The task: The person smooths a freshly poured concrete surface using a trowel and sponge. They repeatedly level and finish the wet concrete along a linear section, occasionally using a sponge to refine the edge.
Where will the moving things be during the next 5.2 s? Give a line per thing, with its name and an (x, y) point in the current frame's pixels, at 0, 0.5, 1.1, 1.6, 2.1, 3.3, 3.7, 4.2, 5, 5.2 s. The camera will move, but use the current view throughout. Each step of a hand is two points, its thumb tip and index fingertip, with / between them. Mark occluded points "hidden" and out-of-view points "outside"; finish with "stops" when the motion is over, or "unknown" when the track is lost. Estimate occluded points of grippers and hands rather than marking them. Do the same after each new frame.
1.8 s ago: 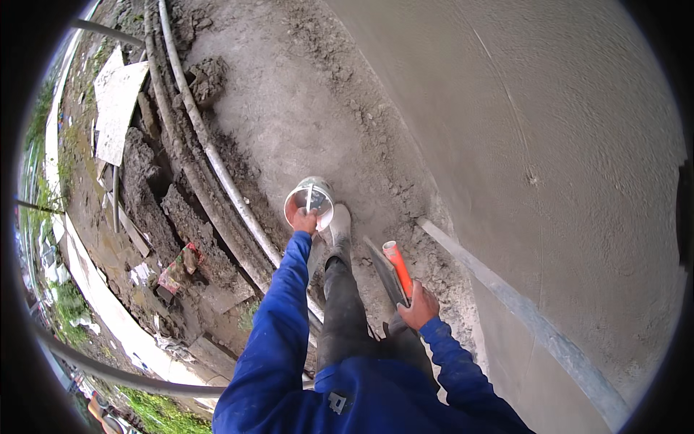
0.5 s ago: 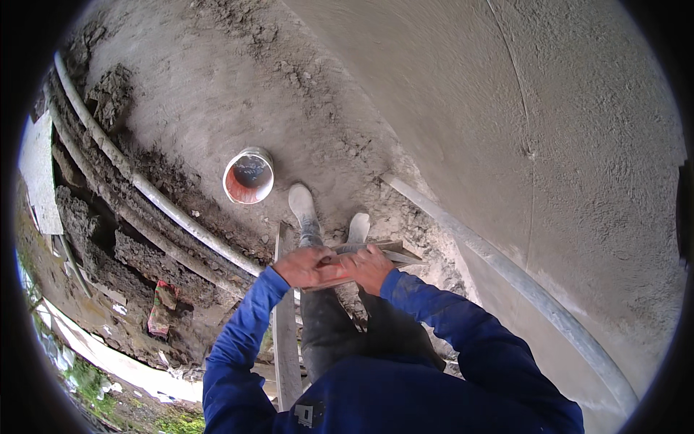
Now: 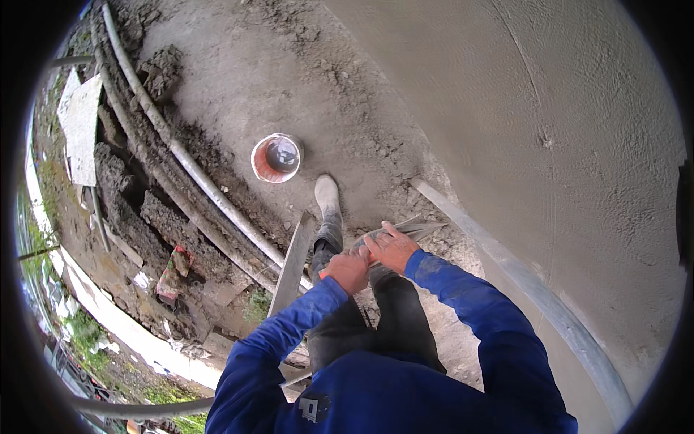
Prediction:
pointed trowel with orange handle: (407, 233) (350, 186) (382, 140) (356, 145) (355, 164) stops
rectangular plastering float: (377, 235) (365, 182) (396, 170) (404, 159) (443, 225) (476, 216) (464, 220) (471, 241) (470, 247) (484, 212)
blue-green sponge: hidden hidden hidden hidden hidden (290, 142) (272, 144) (294, 164) (433, 143) (432, 170)
left hand: (367, 270)/(362, 249) (352, 207)/(340, 200) (370, 184)/(374, 180) (351, 165)/(345, 162) (336, 156)/(333, 153) (296, 144)/(289, 136) (277, 149)/(272, 142) (276, 160)/(295, 150) (447, 143)/(442, 131) (445, 172)/(438, 152)
right hand: (380, 252)/(368, 238) (423, 280)/(425, 264) (410, 176)/(398, 175) (416, 160)/(411, 165) (452, 256)/(453, 248) (467, 249)/(479, 239) (454, 252)/(464, 240) (465, 251)/(471, 246) (461, 256)/(466, 254) (471, 224)/(482, 220)

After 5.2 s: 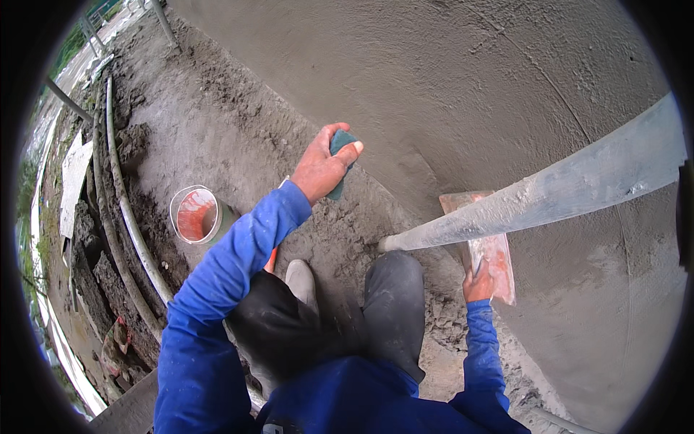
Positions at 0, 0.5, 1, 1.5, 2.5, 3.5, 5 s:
rectangular plastering float: (480, 247) (418, 143) (441, 178) (432, 183) (432, 186) (430, 201) (413, 125)
blue-green sponge: (343, 157) (305, 159) (286, 157) (278, 156) (275, 147) (295, 146) (292, 137)
left hand: (359, 147)/(346, 131) (315, 141)/(307, 130) (297, 143)/(291, 134) (289, 147)/(283, 140) (281, 135)/(277, 131) (301, 135)/(298, 128) (300, 126)/(296, 121)
right hand: (469, 272)/(483, 259) (405, 166)/(420, 156) (432, 200)/(448, 192) (423, 205)/(435, 197) (422, 206)/(434, 196) (419, 220)/(430, 213) (398, 150)/(415, 143)

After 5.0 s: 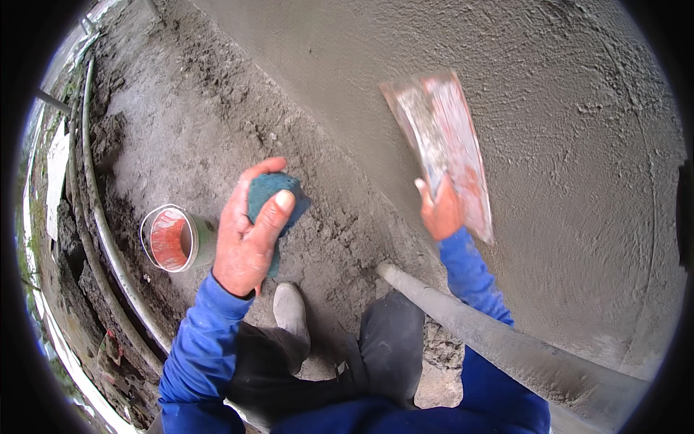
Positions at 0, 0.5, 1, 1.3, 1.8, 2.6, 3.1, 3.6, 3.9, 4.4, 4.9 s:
rectangular plastering float: (441, 151) (454, 207) (439, 222) (488, 143) (492, 283) (495, 306) (433, 231) (453, 45) (416, 179) (391, 46) (451, 217)
blue-green sponge: (276, 205) (244, 210) (267, 212) (271, 204) (268, 208) (263, 216) (290, 208) (275, 194) (283, 202) (271, 200) (227, 224)
left hand: (288, 193)/(283, 168) (252, 201)/(250, 174) (277, 202)/(274, 176) (282, 191)/(278, 162) (278, 195)/(275, 168) (266, 207)/(266, 174) (304, 201)/(298, 173) (291, 188)/(282, 162) (301, 198)/(288, 173) (291, 198)/(281, 174) (242, 218)/(235, 191)
right hand: (419, 183)/(440, 172) (438, 236)/(453, 224) (428, 246)/(438, 236) (455, 186)/(471, 176) (490, 305)/(495, 292) (491, 318)/(495, 304) (420, 248)/(434, 236) (391, 88)/(408, 79) (400, 205)/(413, 197) (348, 91)/(367, 78) (440, 248)/(451, 230)

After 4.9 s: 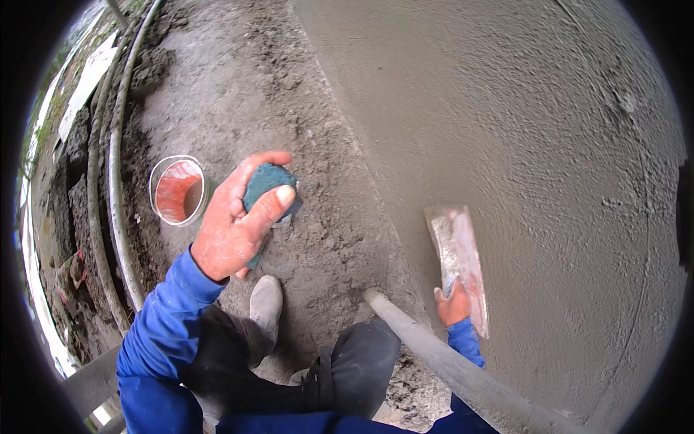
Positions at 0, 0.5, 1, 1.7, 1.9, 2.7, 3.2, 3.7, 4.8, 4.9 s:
rectangular plastering float: (458, 267) (447, 226) (503, 137) (504, 258) (488, 312) (460, 382) outside (389, 376) (451, 234) (455, 219)
blue-green sponge: (270, 194) (343, 194) (358, 192) (349, 210) (365, 227) (316, 229) (332, 206) (238, 245) hidden hidden
left hand: (291, 194)/(289, 166) (359, 200)/(353, 174) (377, 190)/(371, 166) (367, 196)/(362, 166) (387, 218)/(385, 189) (336, 221)/(336, 197) (357, 220)/(360, 175) (226, 204)/(246, 214) unknown
right hand: (438, 292)/(454, 279) (425, 255)/(439, 242) (471, 177)/(484, 169) (482, 297)/(491, 286) (483, 349)/(493, 339) (445, 366)/(452, 360) outside (371, 402)/(387, 391) (449, 347)/(477, 289) (449, 342)/(472, 279)

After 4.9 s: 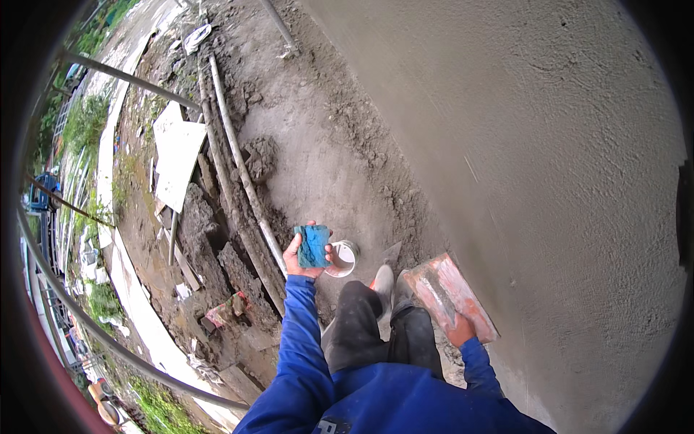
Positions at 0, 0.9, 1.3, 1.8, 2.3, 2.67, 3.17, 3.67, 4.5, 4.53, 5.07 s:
rectangular plastering float: (451, 298) (413, 304) (389, 228) (460, 109) (422, 132) (454, 99) (435, 164) (392, 101) (423, 169) (428, 180) (429, 147)
blue-green sponge: (312, 246) (294, 118) (361, 27) (291, 133) (299, 124) (381, 70) (325, 143) (320, 129) (308, 117) (306, 117) (312, 127)
left hand: (297, 235)/(311, 223) (306, 115)/(309, 122) (367, 19)/(372, 20) (299, 122)/(300, 131) (302, 125)/(309, 120) (370, 73)/(377, 72) (329, 142)/(330, 140) (322, 131)/(324, 129) (309, 120)/(311, 116) (307, 120)/(309, 116) (312, 128)/(315, 123)
right hand: (444, 324)/(454, 311) (391, 316)/(401, 312) (365, 241)/(385, 241) (431, 119)/(438, 115) (413, 144)/(422, 138) (430, 114)/(437, 113) (428, 177)/(437, 169) (383, 114)/(394, 112) (414, 175)/(423, 171) (421, 187)/(431, 182) (412, 164)/(425, 161)

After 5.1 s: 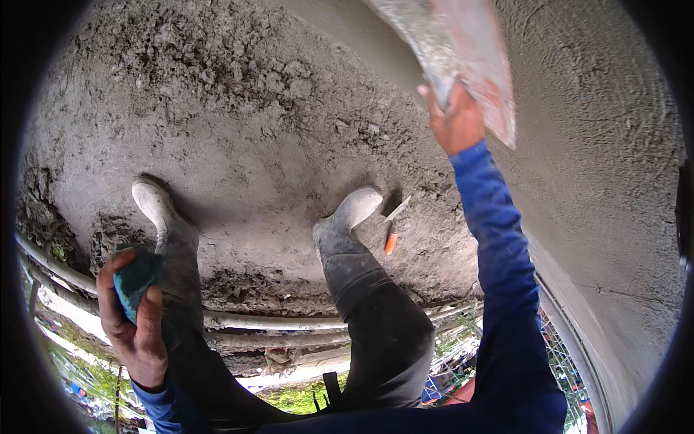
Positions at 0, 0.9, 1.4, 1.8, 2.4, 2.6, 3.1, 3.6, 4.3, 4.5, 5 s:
rectangular plastering float: (458, 49) (460, 116) (572, 206) (534, 194) (526, 148) (604, 238) (550, 189) hidden hidden hidden hidden
blue-green sponge: (138, 281) (205, 283) (222, 275) (215, 270) (199, 236) (191, 246) (209, 242) (176, 220) (132, 224) (121, 227) (81, 302)
left hand: (146, 290)/(126, 254) (206, 291)/(187, 259) (231, 275)/(212, 246) (223, 266)/(208, 241) (207, 235)/(197, 215) (202, 247)/(192, 227) (215, 244)/(206, 225) (184, 223)/(172, 202) (137, 229)/(126, 209) (127, 235)/(114, 210) (81, 304)/(72, 286)
right hand: (431, 102)/(455, 85) (457, 144)/(470, 129) (556, 234)/(571, 221) (527, 217)/(535, 199) (521, 185)/(528, 161) (589, 268)/(602, 244) (543, 217)/(548, 190) unknown

